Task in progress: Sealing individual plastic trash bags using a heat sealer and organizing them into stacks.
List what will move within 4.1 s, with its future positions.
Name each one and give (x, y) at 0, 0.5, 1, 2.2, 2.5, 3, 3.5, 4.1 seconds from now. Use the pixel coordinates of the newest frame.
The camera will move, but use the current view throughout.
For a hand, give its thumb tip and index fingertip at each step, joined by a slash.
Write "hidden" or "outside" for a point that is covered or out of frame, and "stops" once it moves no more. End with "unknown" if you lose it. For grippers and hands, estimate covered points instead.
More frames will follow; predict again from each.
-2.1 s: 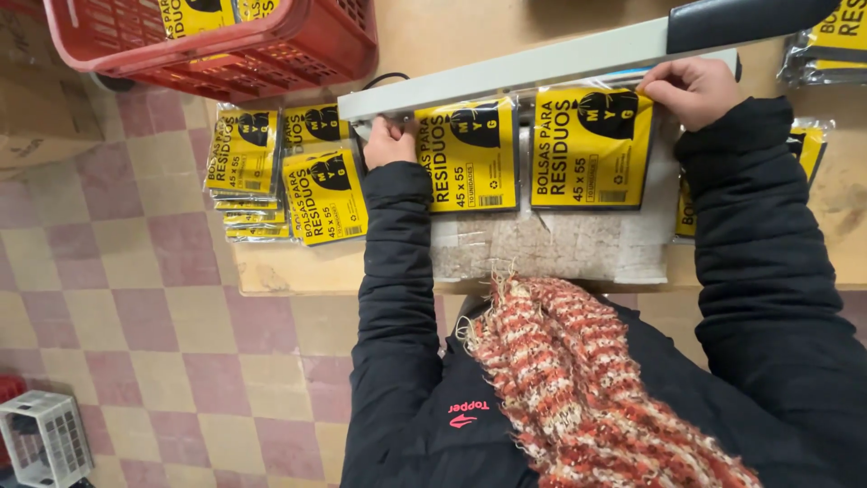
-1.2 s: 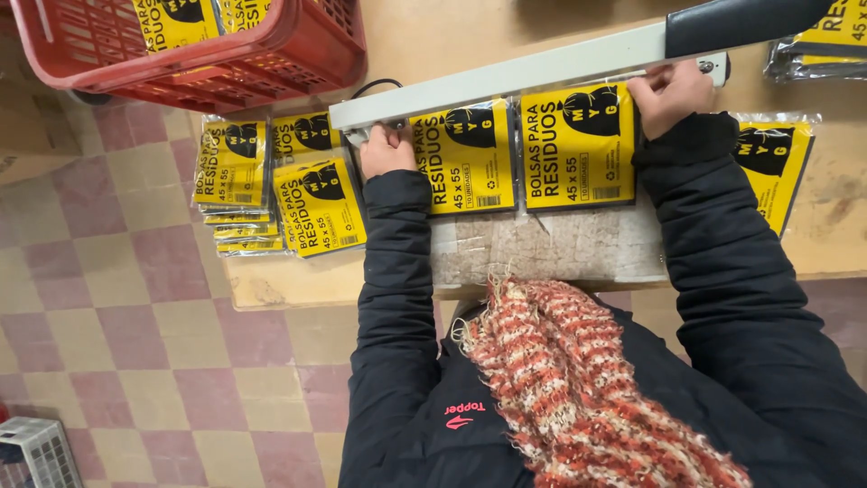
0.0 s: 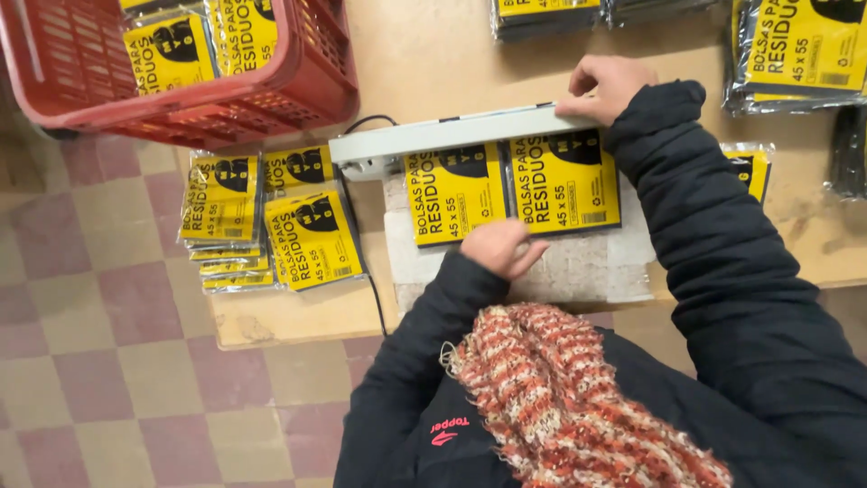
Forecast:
heat sealer lever with black handle: (522, 122) (521, 127) (525, 128) (533, 153) stops
yellow trash bag pack: (458, 190) (458, 190) (462, 195) (475, 195) (483, 222) (468, 230) (441, 245) (442, 272)
yellow trash bag pack: (565, 178) (565, 178) (565, 178) (571, 182) (547, 207) (542, 231) (449, 240) (446, 269)
left hand: (540, 249)/(520, 241) (415, 227)/(420, 245) (435, 213)/(419, 229) (452, 204)/(413, 176) (457, 202)/(436, 190) (459, 200)/(435, 194) (413, 204)/(397, 208) (422, 231)/(421, 222)
right hand: (558, 111)/(578, 95) (560, 113)/(580, 99) (563, 112)/(583, 98) (592, 169)/(625, 154) (574, 181)/(596, 169) (569, 221)/(578, 200) (479, 253)/(483, 224) (469, 246)/(476, 205)

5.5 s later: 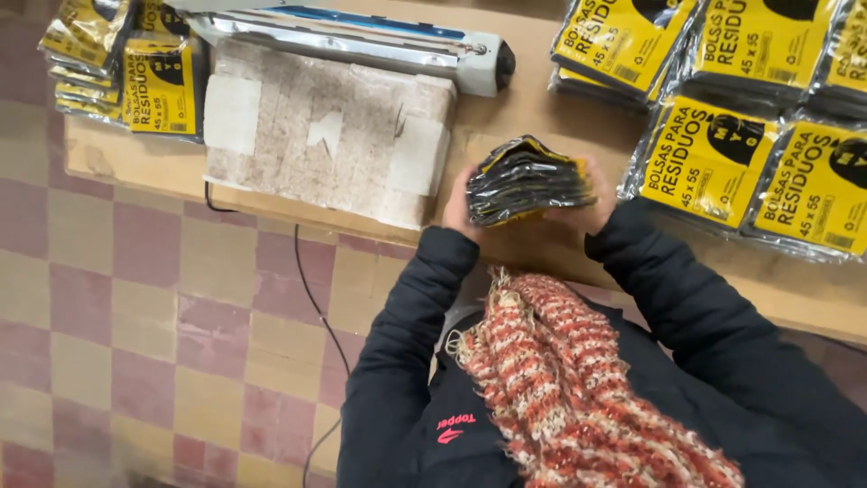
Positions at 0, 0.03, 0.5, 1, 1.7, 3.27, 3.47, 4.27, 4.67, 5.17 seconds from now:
stack of yellow trash bag packs: (528, 183) (530, 184) (557, 216) outside outside hidden hidden hidden hidden hidden
yellow trash bag pack: (88, 27) (88, 27) (88, 27) (88, 27) (88, 27) (266, 42) (295, 51) (290, 93) (296, 106) (310, 121)
left hand: (508, 211)/(476, 166) (509, 211)/(478, 163) (530, 228)/(536, 192) outside outside (232, 47)/(202, 78) (263, 62)/(237, 86) (279, 134)/(262, 108) (286, 128)/(271, 114) (262, 117)/(261, 112)
right hand: (542, 214)/(554, 160) (543, 215)/(559, 164) (551, 201)/(559, 146) outside (650, 267)/(642, 276) (272, 38)/(242, 41) (284, 47)/(268, 55) (335, 88)/(340, 67) (327, 114)/(318, 86) (354, 109)/(358, 67)

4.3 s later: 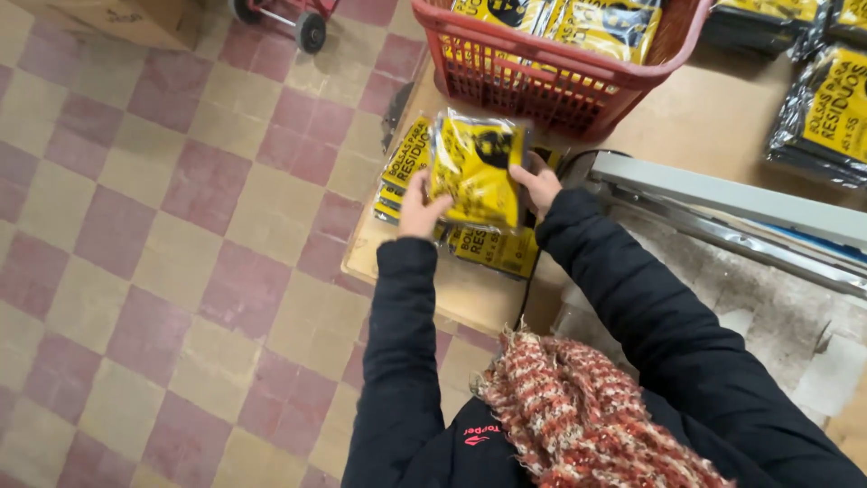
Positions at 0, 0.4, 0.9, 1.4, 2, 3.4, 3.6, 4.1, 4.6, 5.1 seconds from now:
heat sealer lever with black handle: (786, 210) (786, 210) (786, 210) (786, 210) (786, 210) (786, 210) (786, 210) (786, 210) outside (792, 208)
yellow trash bag pack: (475, 169) (480, 181) (486, 196) (590, 251) (726, 285) (637, 233) (638, 235) (642, 234) (667, 241) (672, 236)
yellow trash bag pack: hidden hidden hidden (605, 239) (777, 308) (741, 275) (743, 273) (739, 270) (779, 288) (779, 288)
left hand: (450, 199)/(441, 174) (449, 194)/(437, 179) (439, 182)/(440, 178) (522, 213)/(526, 208) (696, 264)/(706, 262) (607, 188)/(594, 190) (610, 190)/(595, 194) (610, 189)/(598, 194) (636, 230)/(609, 222) (656, 289)/(643, 265)
right hand: (509, 172)/(512, 155) (505, 194)/(507, 171) (539, 197)/(556, 166) (688, 241)/(679, 237) (859, 299)/(845, 301) (828, 243)/(826, 244) (831, 244)/(830, 244) (828, 244)/(828, 245) outside (778, 197)/(796, 200)

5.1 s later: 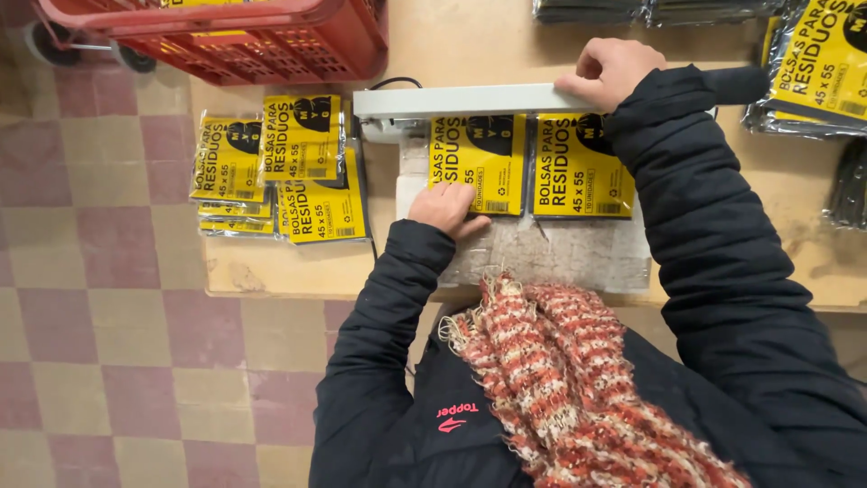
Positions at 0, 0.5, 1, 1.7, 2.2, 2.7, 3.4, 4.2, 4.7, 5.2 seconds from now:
heat sealer lever with black handle: (558, 96) (556, 121) (547, 121) (557, 118) (561, 114) (593, 93) stops
yellow trash bag pack: (477, 164) (475, 189) (475, 189) (475, 189) (475, 189) (487, 170) (539, 177) hidden hidden hidden
yellow trash bag pack: (583, 165) (583, 165) (583, 165) (583, 165) (583, 165) (583, 165) (548, 172) (715, 231) stops
yellow trash bag pack: (302, 137) (302, 137) (290, 148) (241, 162) (309, 192) (333, 196) (333, 196) (291, 188) (313, 233) (406, 328)
yellow trash bag pack: (322, 201) (322, 201) (322, 201) (322, 201) (322, 201) hidden hidden hidden (356, 209) (531, 237)
left hand: (487, 221)/(463, 203) (365, 214)/(360, 228) (276, 136)/(234, 146) (198, 167)/(200, 167) (287, 177)/(280, 176) (473, 162)/(434, 146) (497, 149)/(488, 149) (288, 169)/(239, 176) (320, 206)/(304, 201) (411, 281)/(418, 274)
right hand: (559, 84)/(585, 78) (564, 111)/(586, 104) (570, 112)/(591, 104) (582, 110)/(603, 101) (584, 107)/(603, 98) (617, 162)/(631, 163) (585, 171)/(602, 163) (682, 186)/(685, 186) (407, 185)/(401, 145) (584, 246)/(577, 239)

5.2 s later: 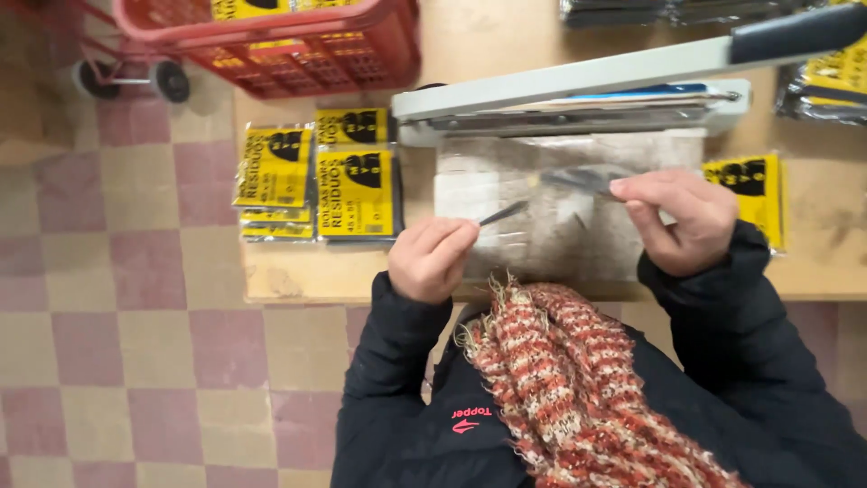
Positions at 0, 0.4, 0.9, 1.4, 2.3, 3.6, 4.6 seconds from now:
heat sealer lever with black handle: (637, 66) (637, 66) (637, 66) (637, 66) (598, 56) (580, 107) (723, 39)
yellow trash bag pack: (490, 220) (531, 180) (519, 151) (513, 137) (498, 153) stops
yellow trash bag pack: (580, 184) (618, 190) (608, 159) (606, 151) stops
yellow trash bag pack: (356, 194) (356, 194) (356, 194) (356, 194) (356, 194) (356, 188) (402, 195)
left hand: (460, 233)/(469, 222) (474, 139)/(470, 131) (450, 126)/(437, 131) (439, 119)/(429, 123) (368, 147)/(357, 161) (370, 206)/(321, 201) (374, 202)/(374, 186)
right hand: (632, 191)/(624, 187) (667, 129)/(657, 130) (664, 107)/(681, 95) (659, 92)/(682, 78) (601, 44)/(627, 35) (634, 99)/(654, 93) (677, 106)/(683, 114)

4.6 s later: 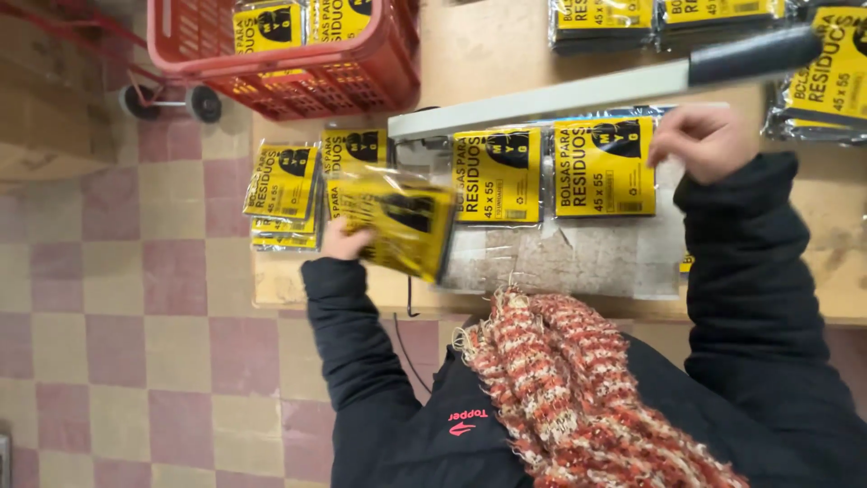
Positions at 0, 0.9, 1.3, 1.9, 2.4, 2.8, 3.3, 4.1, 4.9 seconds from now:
yellow trash bag pack: (496, 175) (536, 178) (609, 183) hidden hidden hidden hidden hidden hidden
yellow trash bag pack: (604, 167) (558, 169) (624, 174) (761, 209) stops
yellow trash bag pack: (393, 224) (480, 228) (492, 236) (535, 226) (536, 259) (523, 270) (521, 232) (500, 184) (498, 179)
yellow trash bag pack: (398, 228) (485, 233) (493, 242) (545, 224) (580, 212) (623, 230) (617, 215) (607, 184) (607, 177)
left hand: (371, 229)/(370, 214) (448, 224)/(460, 211) (460, 229)/(471, 218) (503, 231)/(504, 207) (485, 213)/(488, 203) (485, 238)/(459, 214) (486, 190)/(478, 191) (450, 156)/(438, 160) (448, 151)/(437, 156)
right hand: (649, 132)/(658, 138) (577, 164)/(587, 147) (642, 177)/(653, 161) (632, 206)/(626, 179) (625, 193)/(616, 193) (680, 204)/(672, 200) (674, 160)/(662, 166) (674, 137)/(683, 128) (670, 126)/(681, 122)

